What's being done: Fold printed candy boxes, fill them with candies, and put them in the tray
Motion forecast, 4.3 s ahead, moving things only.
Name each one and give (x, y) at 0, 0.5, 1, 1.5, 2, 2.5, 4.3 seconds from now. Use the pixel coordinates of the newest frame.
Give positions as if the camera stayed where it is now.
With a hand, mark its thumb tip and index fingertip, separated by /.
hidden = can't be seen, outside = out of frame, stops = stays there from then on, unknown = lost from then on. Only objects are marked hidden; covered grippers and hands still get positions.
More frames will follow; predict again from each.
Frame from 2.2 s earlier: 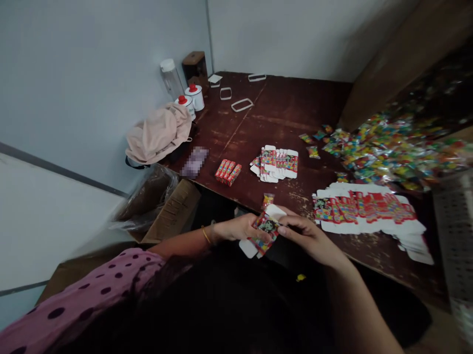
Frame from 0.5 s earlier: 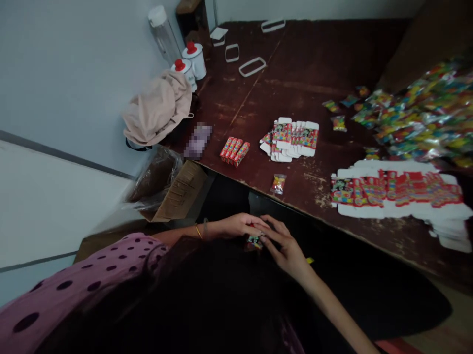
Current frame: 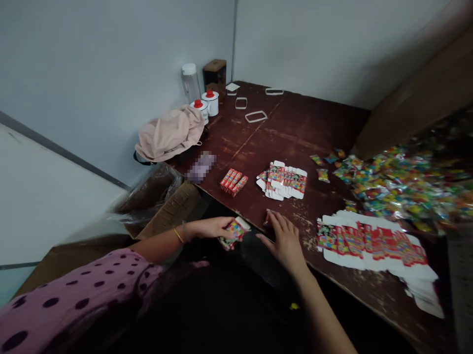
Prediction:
printed candy box: (234, 232) (265, 239) (261, 243) (260, 242) (256, 225) (219, 196) (241, 190)
small wrapped candy packet: (268, 218) (278, 233) hidden hidden hidden hidden hidden
left hand: (237, 246)/(242, 237) (274, 252)/(276, 241) (269, 234)/(274, 242) (271, 235)/(275, 243) (259, 235)/(264, 223) (221, 197)/(226, 187) (291, 242)/(294, 235)
right hand: (262, 236)/(264, 221) (283, 234)/(281, 230) (272, 239)/(270, 233) (274, 233)/(267, 230) (258, 225)/(258, 213) (254, 183)/(256, 178) (298, 217)/(293, 210)

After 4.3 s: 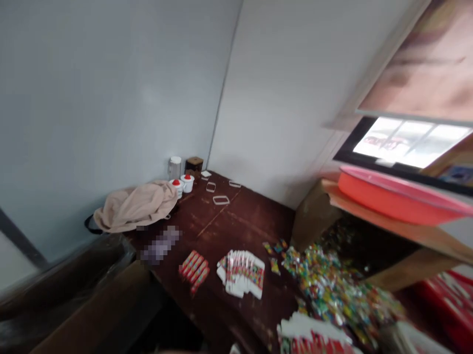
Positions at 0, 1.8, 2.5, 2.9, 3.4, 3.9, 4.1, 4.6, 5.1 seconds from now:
printed candy box: hidden outside outside (227, 332) outside outside outside outside (206, 321)
small wrapped candy packet: (275, 265) (275, 265) (274, 282) (274, 296) hidden hidden hidden hidden hidden
left hand: outside/(248, 350) outside outside (227, 344)/(232, 342) outside outside (223, 353)/outside outside (211, 340)/(219, 318)
right hand: (250, 319)/(245, 309) outside unknown

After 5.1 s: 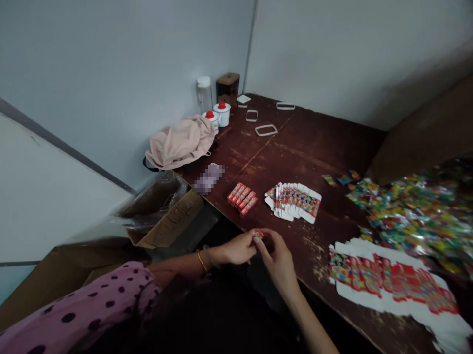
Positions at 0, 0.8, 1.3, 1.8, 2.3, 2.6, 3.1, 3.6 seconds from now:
printed candy box: (258, 236) (250, 209) stops
printed candy box: (311, 205) (311, 209) (318, 233) (295, 254) (286, 285) (287, 271) (278, 302) (269, 305)
left hand: (264, 249)/(270, 235) (276, 256)/(279, 248) (293, 254)/(301, 259) (286, 264)/(290, 260) (292, 298)/(289, 291) (296, 266)/(287, 259) (279, 296)/(277, 283) (270, 286)/(270, 289)
right hand: (260, 237)/(260, 231) (310, 216)/(303, 210) (315, 228)/(311, 218) (293, 253)/(297, 236) (292, 282)/(286, 285) (298, 265)/(297, 254) (295, 293)/(289, 295) (276, 284)/(269, 303)

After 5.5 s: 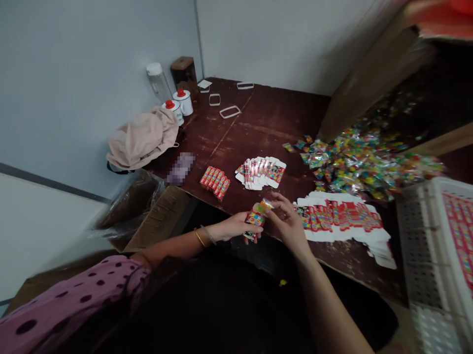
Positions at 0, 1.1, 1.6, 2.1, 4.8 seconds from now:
printed candy box: (255, 222) (246, 223) (242, 210) (227, 191) hidden
left hand: (266, 230)/(262, 228) (255, 218)/(259, 220) (247, 225)/(250, 209) (213, 179)/(212, 168) (248, 223)/(249, 213)

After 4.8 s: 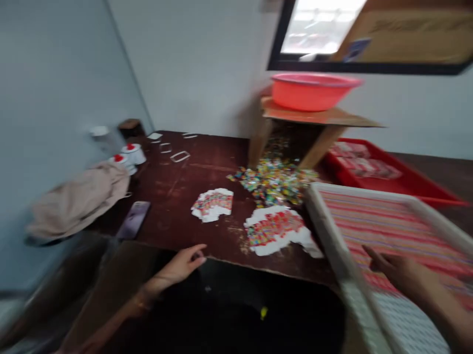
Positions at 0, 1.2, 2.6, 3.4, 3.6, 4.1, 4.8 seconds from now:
printed candy box: (225, 202) (203, 253) (199, 301) (199, 301) (197, 301) (197, 299) (198, 269)
left hand: (205, 258)/(207, 247) (211, 256)/(215, 247) (203, 301)/(206, 282) (201, 304)/(209, 296) (202, 303)/(207, 292) (200, 298)/(198, 285) (200, 282)/(205, 274)
right hand: (353, 246)/(354, 259) (208, 254)/(203, 245) (199, 295)/(201, 307) (207, 296)/(200, 292) (204, 303)/(196, 296) (203, 290)/(199, 290) (209, 253)/(206, 253)

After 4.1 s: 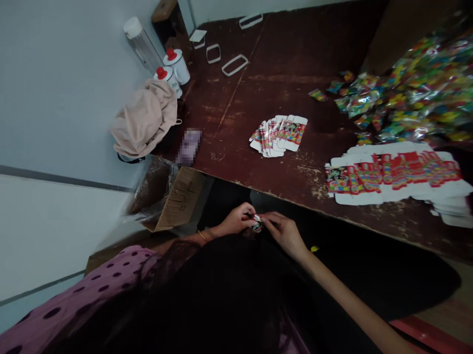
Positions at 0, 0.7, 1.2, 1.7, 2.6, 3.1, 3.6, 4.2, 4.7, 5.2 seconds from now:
printed candy box: (255, 224) (262, 202) (269, 178) (271, 184) (261, 188) (254, 182) (240, 163) (225, 145) stops
printed candy box: (294, 133) (294, 133) (294, 133) (294, 133) (294, 133) (294, 133) (298, 131) (270, 189) (274, 201) (266, 233)
small wrapped candy packet: hidden hidden (344, 111) (287, 166) hidden hidden hidden hidden hidden hidden
left hand: (258, 223)/(255, 213) (262, 214)/(268, 208) (273, 169)/(277, 174) (273, 171)/(282, 181) (269, 176)/(276, 183) (257, 172)/(260, 170) (234, 141)/(230, 137) (278, 201)/(278, 197) (280, 198)/(273, 185) (269, 222)/(266, 222)
right hand: (263, 219)/(256, 217) (278, 190)/(271, 189) (342, 119)/(337, 128) (293, 163)/(287, 168) (273, 177)/(264, 177) (276, 173)/(271, 159) (304, 147)/(299, 144) (273, 189)/(270, 185) (285, 197)/(290, 194) (273, 224)/(266, 221)

